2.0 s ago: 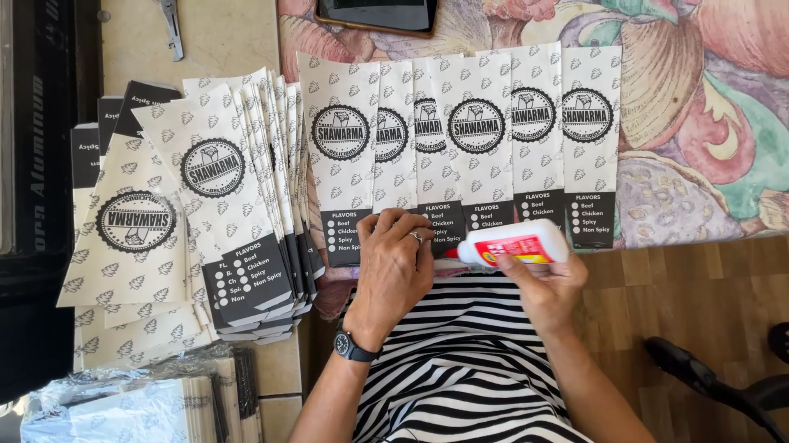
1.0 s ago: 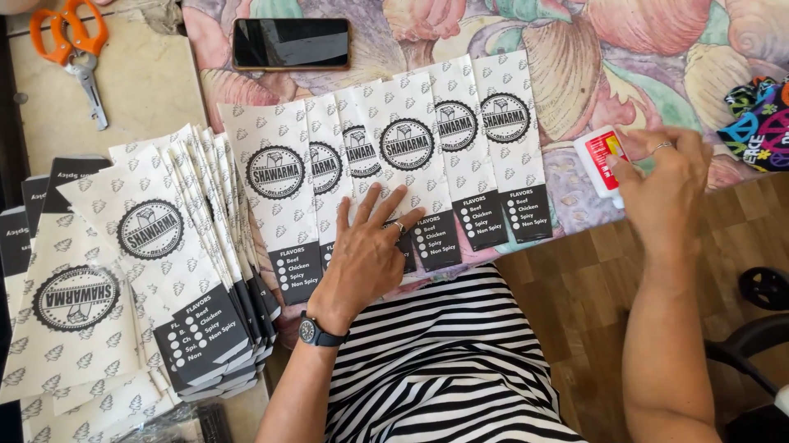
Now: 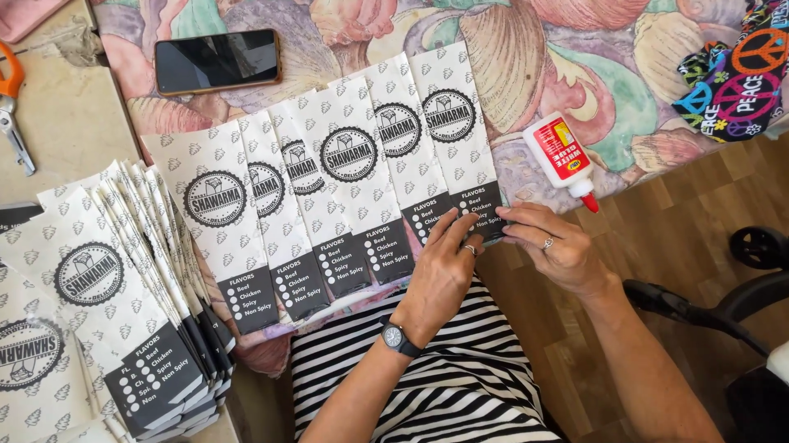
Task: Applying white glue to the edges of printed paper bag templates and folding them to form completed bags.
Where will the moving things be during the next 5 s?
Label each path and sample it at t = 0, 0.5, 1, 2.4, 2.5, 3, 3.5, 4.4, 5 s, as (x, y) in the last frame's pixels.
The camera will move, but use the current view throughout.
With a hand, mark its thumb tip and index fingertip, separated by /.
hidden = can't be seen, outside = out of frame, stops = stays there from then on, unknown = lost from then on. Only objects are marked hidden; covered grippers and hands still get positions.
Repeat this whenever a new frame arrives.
left hand: (483, 245)/(477, 243) (482, 237)/(474, 244) (477, 239)/(475, 240) (436, 259)/(433, 250) (433, 255)/(432, 247) (439, 259)/(436, 261) (434, 254)/(431, 262) (434, 253)/(427, 254) (399, 287)/(399, 273)
right hand: (502, 232)/(501, 231) (501, 228)/(503, 230) (486, 221)/(505, 213) (461, 249)/(455, 243) (459, 245)/(453, 241) (461, 244)/(457, 245) (457, 242)/(459, 244) (457, 235)/(452, 230) (428, 267)/(419, 259)

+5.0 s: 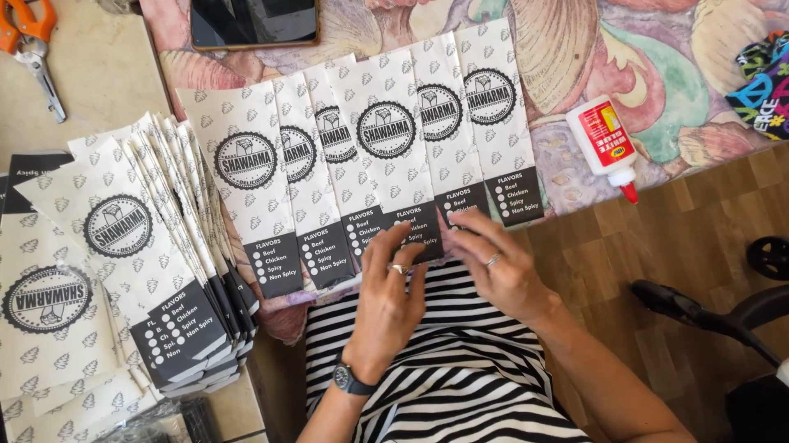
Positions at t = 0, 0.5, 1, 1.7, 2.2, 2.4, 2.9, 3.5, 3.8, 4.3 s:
left hand: (421, 262)/(424, 248) (421, 268)/(417, 267) (417, 255)/(407, 260) (413, 251)/(403, 248) (365, 278)/(365, 260) (365, 279)/(366, 266) (370, 272)/(367, 273) (365, 265)/(352, 267) (385, 259)/(359, 257) (354, 268)/(359, 255)
right hand: (453, 244)/(445, 235) (441, 255)/(438, 254) (437, 244)/(447, 247) (435, 238)/(433, 236) (396, 269)/(380, 252) (396, 270)/(389, 259) (394, 263)/(394, 265) (376, 256)/(382, 245) (389, 254)/(385, 248) (380, 262)/(386, 245)

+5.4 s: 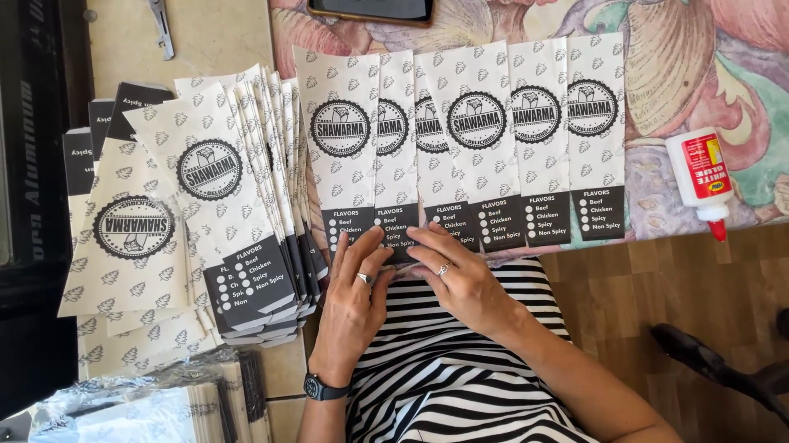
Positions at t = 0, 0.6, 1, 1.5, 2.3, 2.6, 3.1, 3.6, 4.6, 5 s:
printed shawarma paper bag: (343, 158) (343, 158) (343, 158) (343, 158) (343, 158) (343, 158) (343, 158) (348, 162) (370, 157) (370, 158)
left hand: (387, 268)/(392, 250) (378, 268)/(384, 263) (378, 269)/(385, 260) (379, 273)/(388, 269) (386, 262)/(377, 258) (395, 254)/(377, 245) (370, 259)/(376, 251) (391, 262)/(359, 233) (358, 272)/(356, 239) (357, 273)/(359, 259)
right hand: (414, 270)/(408, 249) (418, 265)/(412, 254) (417, 260)/(414, 253) (417, 262)/(416, 260) (399, 257)/(403, 247) (416, 254)/(411, 244) (393, 263)/(404, 248) (420, 258)/(392, 244) (384, 271)/(377, 249) (390, 265)/(392, 259)

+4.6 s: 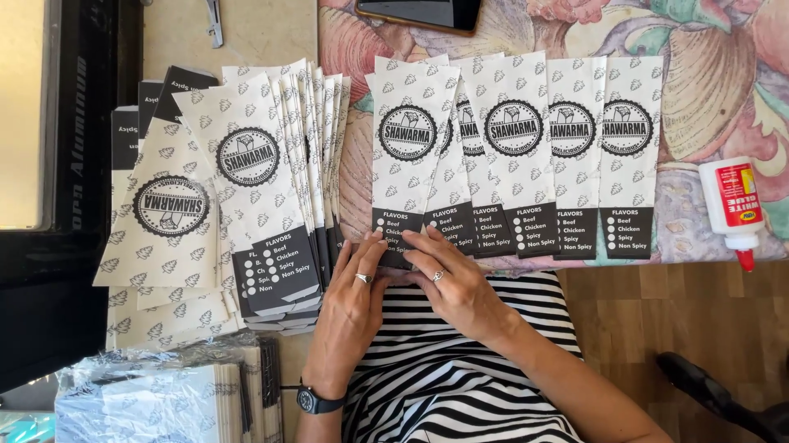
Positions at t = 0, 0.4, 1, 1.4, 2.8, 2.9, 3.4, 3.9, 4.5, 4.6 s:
left hand: (382, 274)/(384, 242) (381, 275)/(385, 262) (381, 277)/(389, 265) (377, 271)/(385, 264) (371, 259)/(375, 249) (405, 259)/(377, 247) (371, 262)/(365, 247) (378, 239)/(371, 224) (529, 254)/(524, 245) (523, 254)/(521, 247)
right hand: (406, 276)/(402, 253) (414, 271)/(417, 264) (413, 275)/(417, 265) (426, 269)/(415, 267) (414, 260)/(405, 249) (413, 261)/(405, 249) (411, 265)/(404, 247) (571, 217)/(586, 196) (537, 252)/(543, 235) (536, 253)/(541, 237)

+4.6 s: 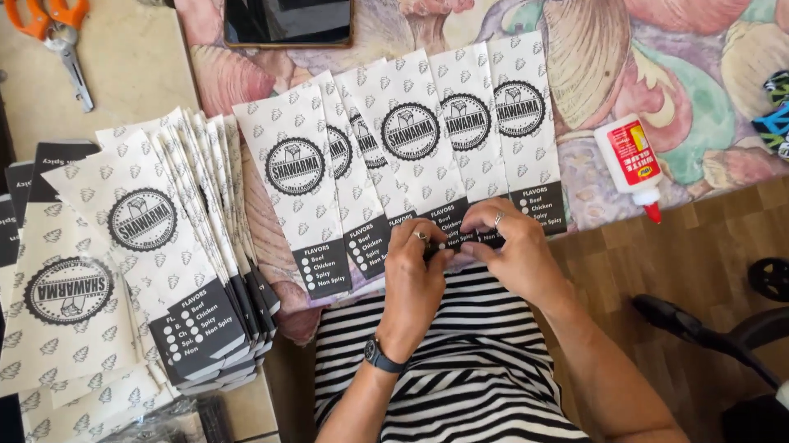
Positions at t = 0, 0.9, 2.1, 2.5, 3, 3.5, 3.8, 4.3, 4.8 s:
printed shawarma paper bag: (303, 193) (303, 193) (303, 193) (303, 193) (303, 193) (303, 193) (288, 183) hidden hidden
small stack of shawarma paper bags: hidden hidden hidden hidden hidden hidden hidden (399, 149) (391, 128)
left hand: (449, 251)/(442, 246) (413, 250)/(412, 238) (476, 237)/(484, 232) (488, 238)/(493, 232) (531, 221)/(537, 219) (423, 211)/(418, 191) (327, 182)/(268, 172) (400, 169)/(352, 143) (340, 144)/(352, 147)
right hand: (463, 246)/(462, 231) (426, 251)/(430, 236) (503, 228)/(493, 218) (558, 206)/(559, 194) (553, 215)/(556, 193) (555, 177)/(572, 151) (491, 150)/(541, 114) (394, 173)/(428, 133) (410, 136)/(421, 103)

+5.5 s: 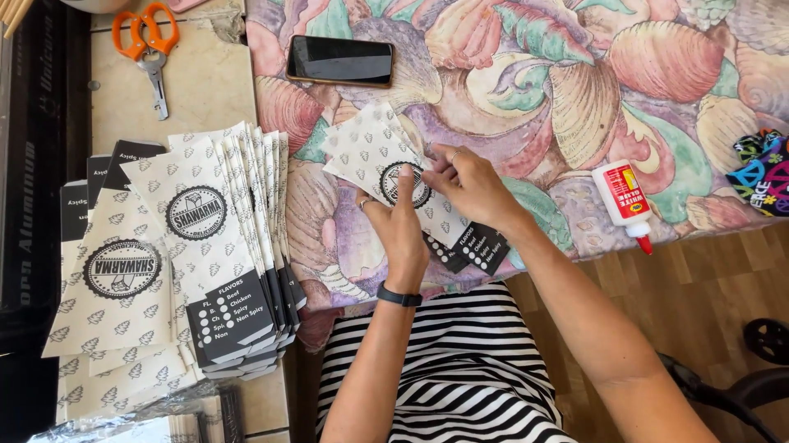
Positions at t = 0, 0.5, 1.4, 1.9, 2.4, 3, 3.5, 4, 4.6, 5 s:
small stack of shawarma paper bags: (413, 191) (437, 158) (455, 164) (442, 174) (425, 210) (448, 200) (452, 216) (439, 207) (438, 218) (444, 225)
left hand: (415, 147)/(360, 175) (422, 162)/(378, 169) (380, 274)/(370, 282) (383, 251)/(372, 281) (369, 237)/(341, 255) (396, 217)/(358, 184) (407, 248)/(392, 218) (373, 236)/(351, 210) (395, 253)/(370, 211) (401, 255)/(380, 220)
right hand: (424, 180)/(434, 153) (456, 164)/(459, 118) (473, 210)/(482, 180) (439, 213)/(468, 179) (484, 202)/(457, 201) (549, 224)/(551, 219) (508, 231)/(590, 157) (512, 217)/(563, 177) (555, 200)/(565, 187) (574, 202)/(560, 197)

